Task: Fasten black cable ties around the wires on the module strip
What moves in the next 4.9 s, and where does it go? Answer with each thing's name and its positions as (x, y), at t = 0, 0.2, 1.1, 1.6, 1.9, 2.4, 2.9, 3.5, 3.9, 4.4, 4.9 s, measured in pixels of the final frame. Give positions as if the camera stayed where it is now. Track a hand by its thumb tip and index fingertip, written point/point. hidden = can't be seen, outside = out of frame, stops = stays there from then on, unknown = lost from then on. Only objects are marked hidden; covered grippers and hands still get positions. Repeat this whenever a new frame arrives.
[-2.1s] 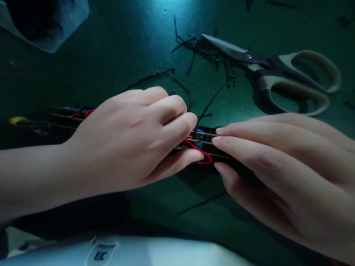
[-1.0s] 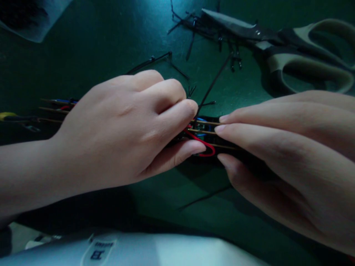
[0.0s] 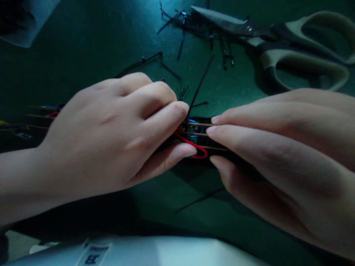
black cable tie: hidden hidden hidden hidden hidden hidden hidden (237, 119) (229, 127) (233, 125) (249, 115)
left hand: (190, 147)/(174, 121) (190, 147)/(174, 123) (190, 137)/(177, 119) (188, 138)/(176, 120) (186, 136)/(176, 120) (167, 101)/(179, 115) (151, 85)/(146, 88) unknown
right hand: (214, 157)/(211, 145) (218, 160)/(206, 144) (221, 149)/(207, 138) (220, 150)/(211, 145) (222, 150)/(218, 154) (226, 145)/(217, 149) (224, 144)/(217, 149) (243, 150)/(240, 126) (251, 124)/(242, 135) (248, 119)/(237, 125) unknown

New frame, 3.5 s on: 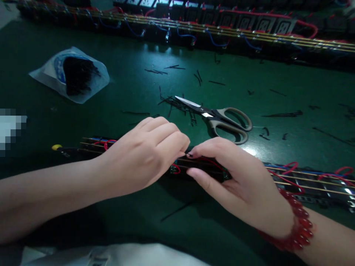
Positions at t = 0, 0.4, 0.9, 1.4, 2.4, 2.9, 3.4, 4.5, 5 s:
black cable tie: (187, 154) (188, 157) (190, 157) (195, 153) (200, 152) (193, 154) (191, 153) stops
left hand: (181, 149)/(175, 159) (185, 154)/(180, 159) (184, 155)/(184, 159) (181, 153)/(186, 155) (161, 158)/(186, 159) (171, 159)/(179, 173) (180, 164)/(173, 171) (177, 167)/(177, 168) (177, 166)/(175, 167)
right hand: (189, 168)/(189, 157) (196, 157)/(193, 162) (196, 155)/(192, 157) (199, 148)/(199, 154) (205, 143)/(214, 149) (193, 152)/(198, 157) (193, 150)/(197, 154) (196, 151)/(197, 155) (199, 151)/(197, 154)

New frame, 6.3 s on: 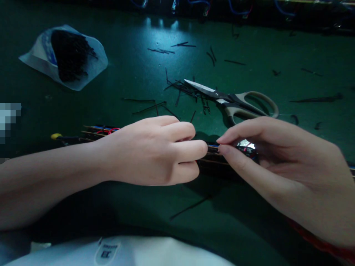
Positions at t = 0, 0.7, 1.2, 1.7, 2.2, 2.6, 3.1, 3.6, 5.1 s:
black cable tie: (212, 146) (212, 147) (212, 147) (212, 149) (213, 153) (212, 149) stops
right hand: (221, 141)/(218, 143) (216, 141)/(223, 144) (213, 146)/(218, 151) (215, 143)/(219, 149) (216, 152)/(220, 157) (217, 148)/(218, 153) (217, 148)/(213, 154) (216, 149)/(211, 155) (217, 150)/(215, 156)

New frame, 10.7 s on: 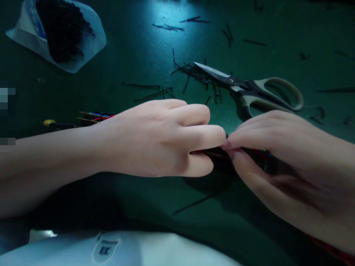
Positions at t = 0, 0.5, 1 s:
left hand: (199, 153)/(189, 153) (208, 153)/(197, 151) (199, 150)/(189, 155)
right hand: (230, 158)/(219, 158) (226, 152)/(214, 152) (226, 149)/(222, 150)

